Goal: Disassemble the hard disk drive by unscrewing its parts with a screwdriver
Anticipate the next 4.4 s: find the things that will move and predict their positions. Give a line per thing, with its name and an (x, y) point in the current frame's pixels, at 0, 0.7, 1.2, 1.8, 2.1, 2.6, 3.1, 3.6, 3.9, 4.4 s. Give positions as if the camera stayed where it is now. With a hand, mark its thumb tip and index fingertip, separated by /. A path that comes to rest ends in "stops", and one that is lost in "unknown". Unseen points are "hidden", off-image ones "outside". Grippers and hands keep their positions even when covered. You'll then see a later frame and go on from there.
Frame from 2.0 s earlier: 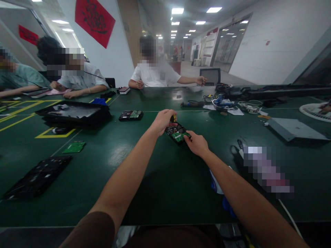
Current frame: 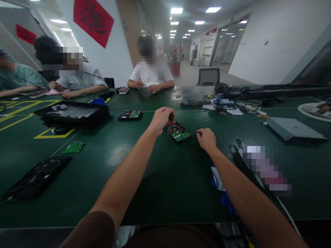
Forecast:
screwdriver with black and yellow handle: (171, 118) (170, 118) (170, 118) (170, 117) (170, 118) (169, 118) (163, 128) (162, 142) (162, 128) (163, 117)
left hand: (174, 110)/(174, 112) (174, 109)/(174, 112) (174, 109)/(174, 112) (174, 109)/(173, 112) (174, 109)/(173, 112) (173, 108)/(173, 112) (172, 119)/(171, 122) (174, 129)/(173, 130) (168, 118)/(169, 121) (166, 107)/(167, 110)
right hand: (197, 133)/(197, 132) (183, 135)/(181, 135) (177, 137)/(176, 138) (178, 138)/(176, 138) (177, 138)/(176, 138) (177, 137)/(177, 138) (188, 133)/(186, 130) (187, 134)/(187, 131) (184, 134)/(186, 131) (176, 143)/(175, 134)

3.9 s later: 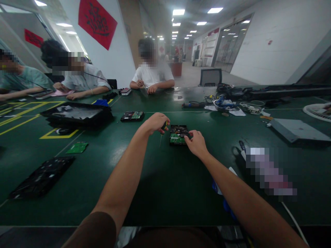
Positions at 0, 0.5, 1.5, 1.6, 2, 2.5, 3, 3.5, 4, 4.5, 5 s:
screwdriver with black and yellow handle: (164, 130) (165, 119) (169, 121) stops
left hand: (170, 120)/(171, 123) (168, 109)/(169, 112) (171, 110)/(173, 113) (172, 110)/(173, 114) (171, 110)/(173, 113) (170, 110)/(171, 113) (169, 109)/(170, 113) (170, 109)/(170, 112) (172, 109)/(172, 112) stops
right hand: (186, 136)/(188, 132) (178, 144)/(177, 136) (179, 142)/(178, 136) stops

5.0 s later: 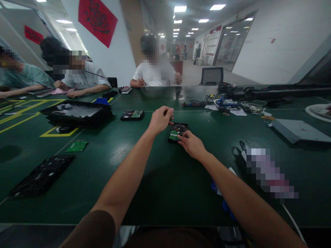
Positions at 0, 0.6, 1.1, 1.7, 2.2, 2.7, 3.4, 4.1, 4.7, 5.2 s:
left hand: (173, 109)/(173, 112) (175, 110)/(174, 114) (176, 111)/(174, 115) (178, 114)/(173, 117) (177, 114)/(173, 117) (176, 114)/(172, 117) (176, 115)/(174, 117) (173, 112)/(175, 114) (170, 112)/(172, 114) (170, 111)/(172, 115)

